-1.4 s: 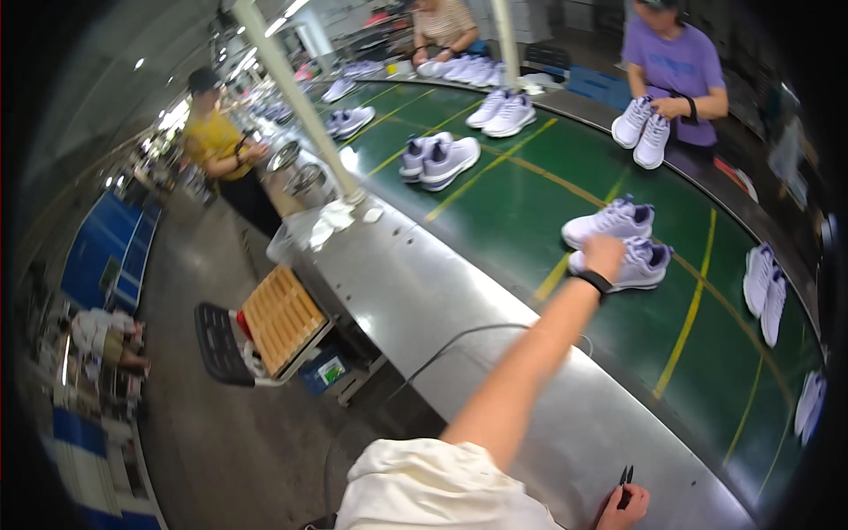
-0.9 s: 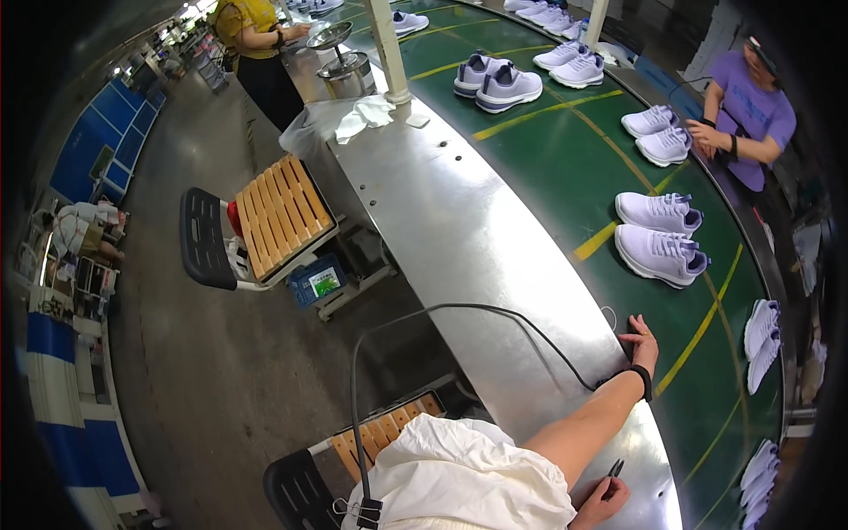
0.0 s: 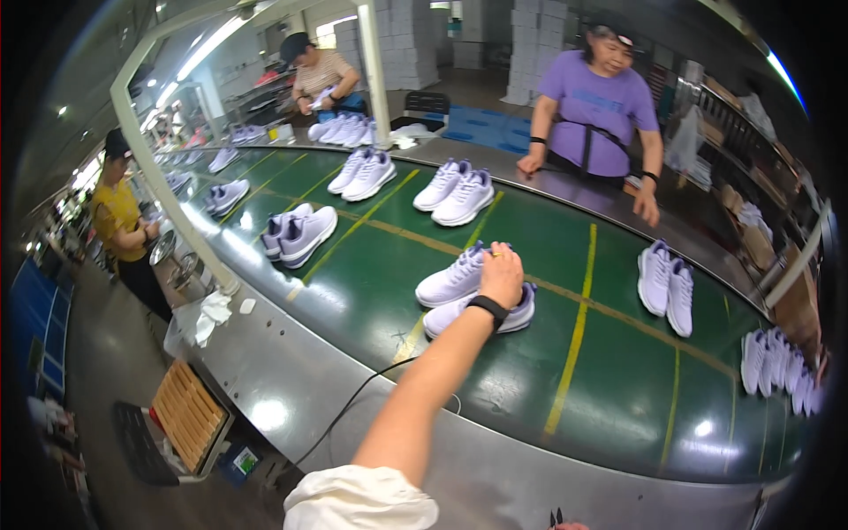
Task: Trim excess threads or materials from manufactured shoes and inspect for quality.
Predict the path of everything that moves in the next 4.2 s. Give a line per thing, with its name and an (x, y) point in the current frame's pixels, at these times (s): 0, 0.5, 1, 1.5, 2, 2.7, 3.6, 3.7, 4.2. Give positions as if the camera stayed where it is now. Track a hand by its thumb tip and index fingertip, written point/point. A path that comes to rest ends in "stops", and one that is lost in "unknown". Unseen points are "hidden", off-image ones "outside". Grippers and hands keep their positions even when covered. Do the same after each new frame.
lavender sneaker, left foot: (480, 314) (465, 325) (505, 476) (511, 497) (511, 497) (503, 504) (509, 511) stops
lavender sneaker, right foot: (458, 277) (463, 283) (558, 480) (545, 528) outside outside outside outside (611, 524)
black and red thread snips: (556, 519) (556, 513) (575, 525) outside stops
left hand: (516, 283)/(509, 257) (518, 297)/(515, 295) (534, 504)/(537, 500) (562, 454)/(576, 447) (479, 488)/(488, 462) outside/(482, 493) outside/(484, 498) stops
right hand: outside/(559, 528) (555, 529)/(563, 526) (568, 522)/(576, 518) (610, 520)/(610, 516) outside/(583, 527) outside/(571, 526) outside outside outside

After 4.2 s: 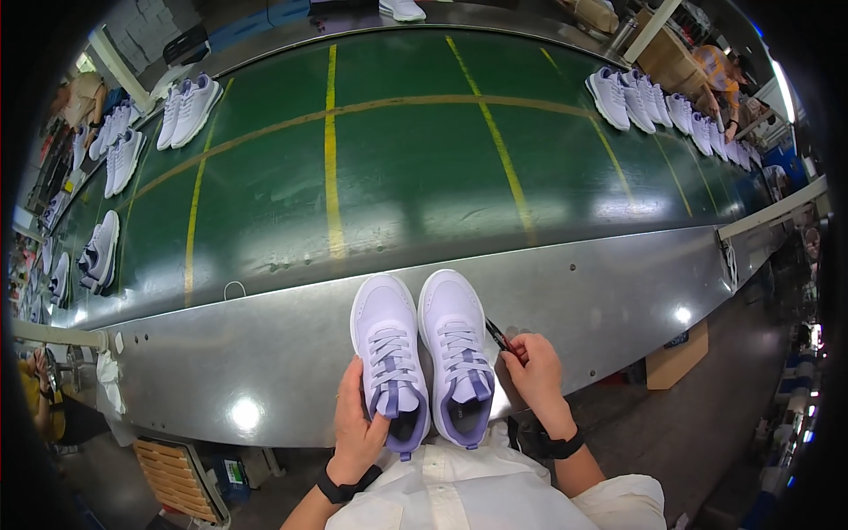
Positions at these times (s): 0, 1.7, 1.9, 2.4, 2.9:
lavender sneaker, left foot: (390, 358) (405, 352) (405, 354) (417, 351) (424, 357)
black and red thread snips: (502, 339) (536, 335) stops
left hand: (387, 402)/(360, 361) (409, 396)/(399, 335) (410, 398)/(402, 339) (426, 388)/(400, 338) (431, 402)/(402, 346)
right hand: (506, 354)/(513, 345) (427, 413)/(415, 401) (437, 404)/(435, 396) (433, 429)/(436, 425) (462, 423)/(451, 391)

